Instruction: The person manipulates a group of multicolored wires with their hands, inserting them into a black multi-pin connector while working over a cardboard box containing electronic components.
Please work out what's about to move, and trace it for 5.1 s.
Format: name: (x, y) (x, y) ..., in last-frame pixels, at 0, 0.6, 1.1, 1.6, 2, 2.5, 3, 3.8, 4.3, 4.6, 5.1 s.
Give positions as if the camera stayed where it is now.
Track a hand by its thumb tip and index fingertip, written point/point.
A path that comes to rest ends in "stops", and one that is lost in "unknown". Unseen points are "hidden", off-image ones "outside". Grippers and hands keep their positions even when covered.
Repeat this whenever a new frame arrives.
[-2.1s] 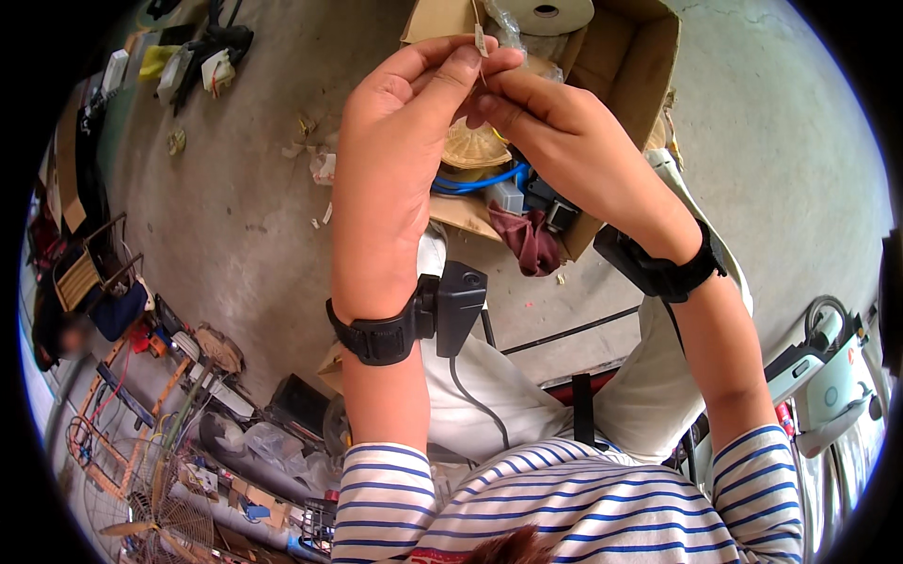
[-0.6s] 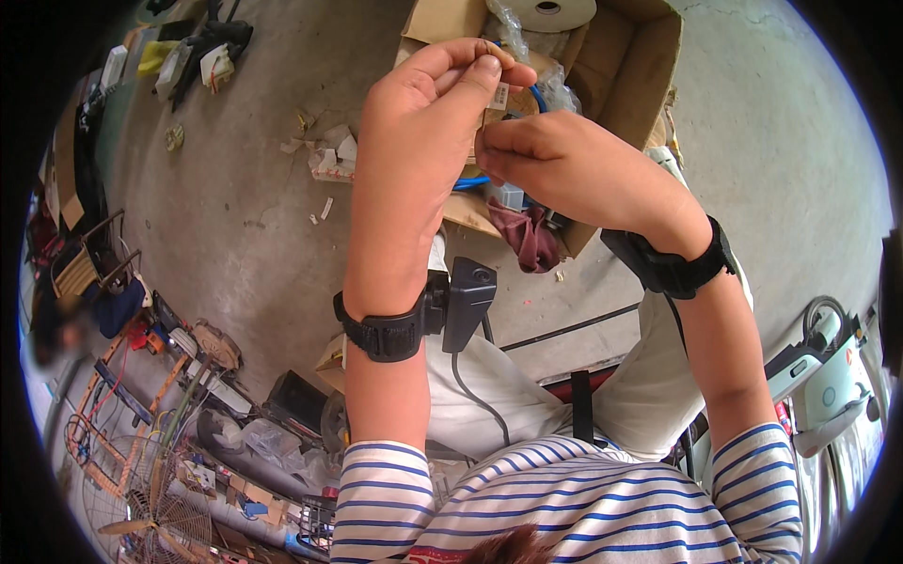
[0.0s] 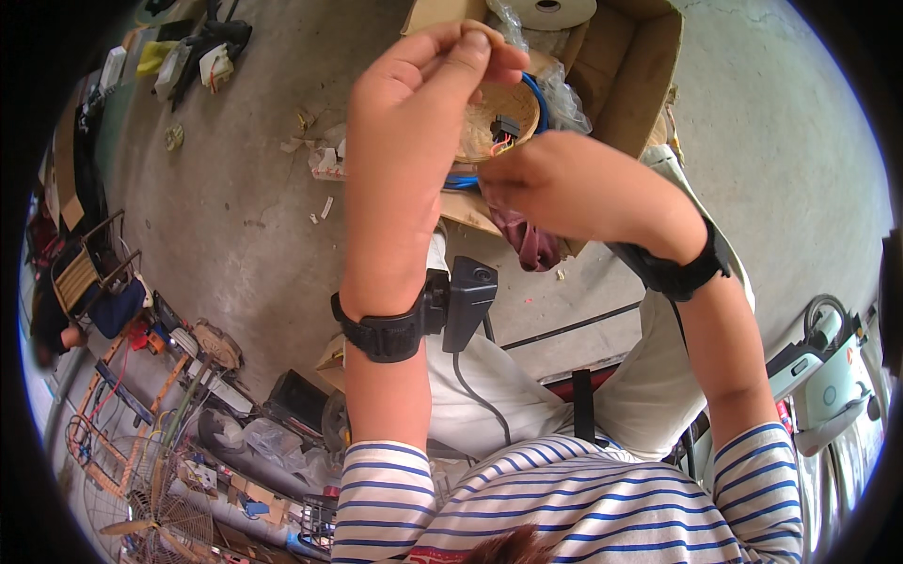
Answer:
black multi-pin connector with multicolored wires: (502, 131) (491, 127) (524, 103) (515, 115) (524, 106) (531, 110) (531, 111) (531, 117) (546, 130) (537, 115) (512, 100)
left hand: (483, 43)/(498, 40) (384, 14)/outside (445, 51)/(383, 21) (501, 90)/(490, 71) (491, 70)/(501, 69) (489, 70)/(511, 80) (501, 64)/(526, 82) (504, 73)/(516, 78) (522, 82)/(534, 77) (525, 88)/(519, 57) (496, 61)/(477, 49)
right hand: (490, 184)/(504, 189) (495, 96)/(477, 106) (551, 35)/(516, 40) (544, 30)/(514, 36) (515, 40)/(493, 28) (532, 39)/(514, 48) (533, 38)/(517, 34) (518, 58)/(565, 63) (520, 52)/(605, 81) (525, 51)/(590, 71) (557, 26)/(542, 29)

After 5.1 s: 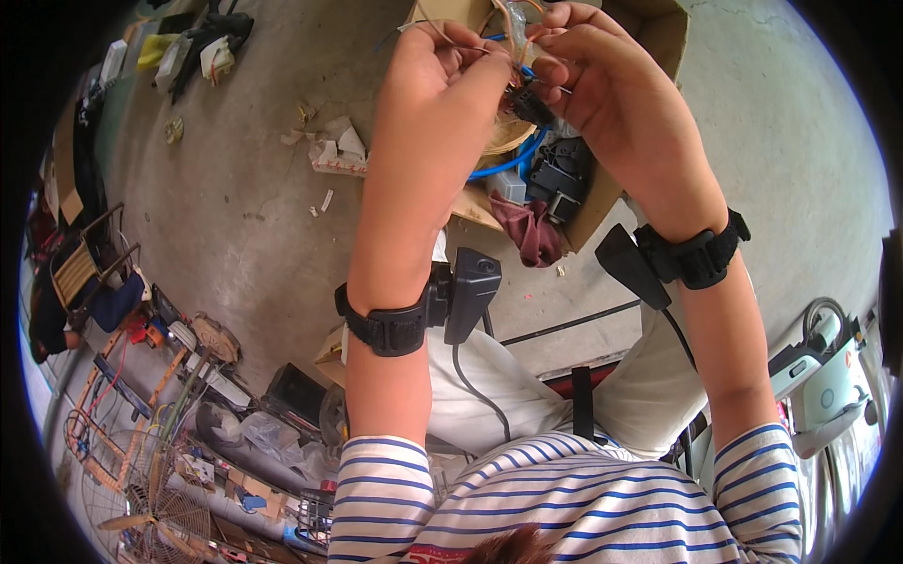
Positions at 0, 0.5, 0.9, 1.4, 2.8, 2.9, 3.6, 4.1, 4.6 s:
black multi-pin connector with multicolored wires: (521, 93) (517, 82) (500, 87) (521, 78) (514, 58) (518, 63) (529, 72) (528, 89) (530, 96)
left hand: (505, 53)/(486, 41) (497, 38)/(462, 26) (484, 41)/(450, 36) (448, 19)/(469, 47) (489, 39)/(462, 64) (490, 47)/(453, 76) (499, 41)/(470, 74) (508, 35)/(483, 71) (489, 41)/(491, 71)
right hand: (568, 20)/(552, 23) (544, 35)/(511, 34) (531, 40)/(501, 43) (529, 21)/(516, 32) (538, 32)/(516, 17) (528, 37)/(502, 19) (538, 41)/(505, 13) (525, 45)/outside (549, 22)/(524, 27)

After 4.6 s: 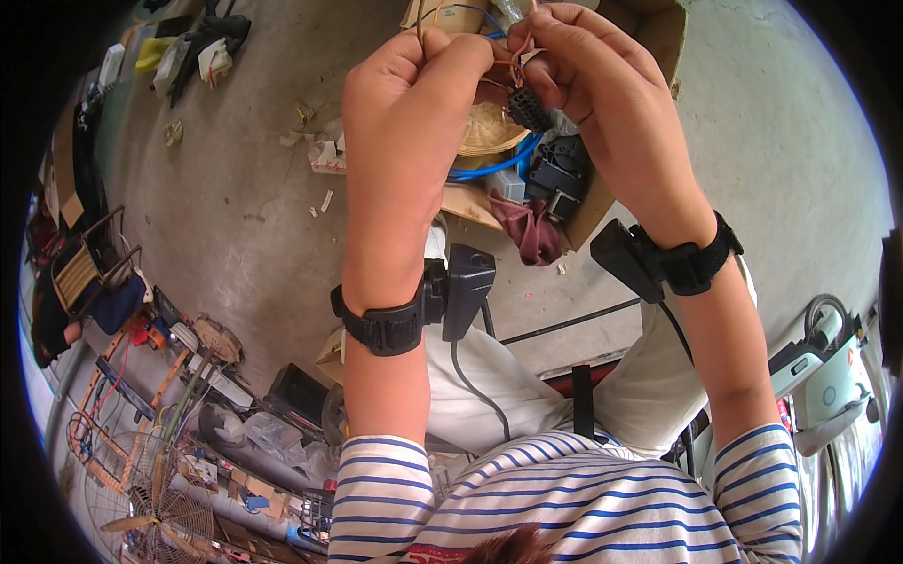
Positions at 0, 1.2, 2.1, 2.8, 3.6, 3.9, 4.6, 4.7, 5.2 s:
black multi-pin connector with multicolored wires: (523, 96) (552, 111) (524, 81) (495, 97) (496, 96) (499, 95) (506, 86) (516, 84) (546, 101)
left hand: (481, 42)/(483, 72) (500, 68)/(495, 91) (459, 33)/(477, 24) (471, 40)/(470, 33) (480, 38)/(472, 31) (480, 41)/(476, 33) (447, 46)/(439, 34) (437, 49)/(423, 35) (507, 59)/(491, 52)
right hand: (542, 21)/(517, 26) (561, 23)/(542, 42) (535, 32)/(542, 25) (503, 48)/(496, 39) (507, 35)/(504, 47) (522, 23)/(509, 43) (545, 21)/(534, 28) (547, 20)/(539, 25) (546, 23)/(541, 28)

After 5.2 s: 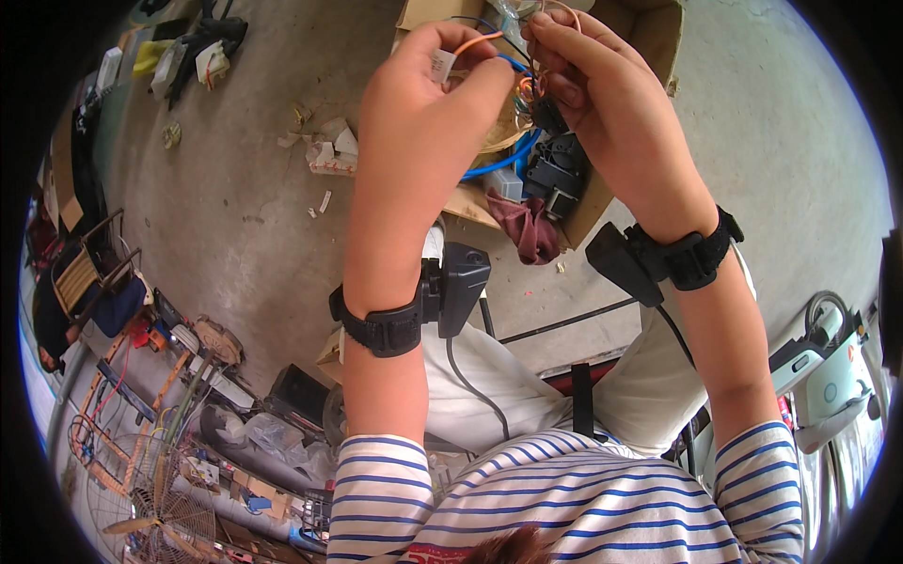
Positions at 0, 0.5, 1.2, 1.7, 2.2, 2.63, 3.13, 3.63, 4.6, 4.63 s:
black multi-pin connector with multicolored wires: (540, 99) (542, 101) (552, 108) (515, 66) (505, 66) (513, 75) (513, 79) (517, 85) (504, 75) (502, 75)
left hand: (500, 58)/(485, 50) (529, 94)/(528, 89) (536, 80)/(526, 79) (489, 39)/(482, 43) (479, 47)/(476, 44) (497, 35)/(496, 40) (489, 45)/(492, 58) (500, 44)/(501, 58) (487, 51)/(488, 43) (483, 49)/(482, 42)
right hand: (540, 21)/(535, 25) (523, 26)/(516, 30) (554, 9)/(522, 6) (563, 10)/outside (535, 22)/(503, 16) (533, 10)/(511, 14) (541, 25)/(512, 26) (548, 27)/(515, 29) (534, 31)/(503, 26) (535, 29)/(504, 25)

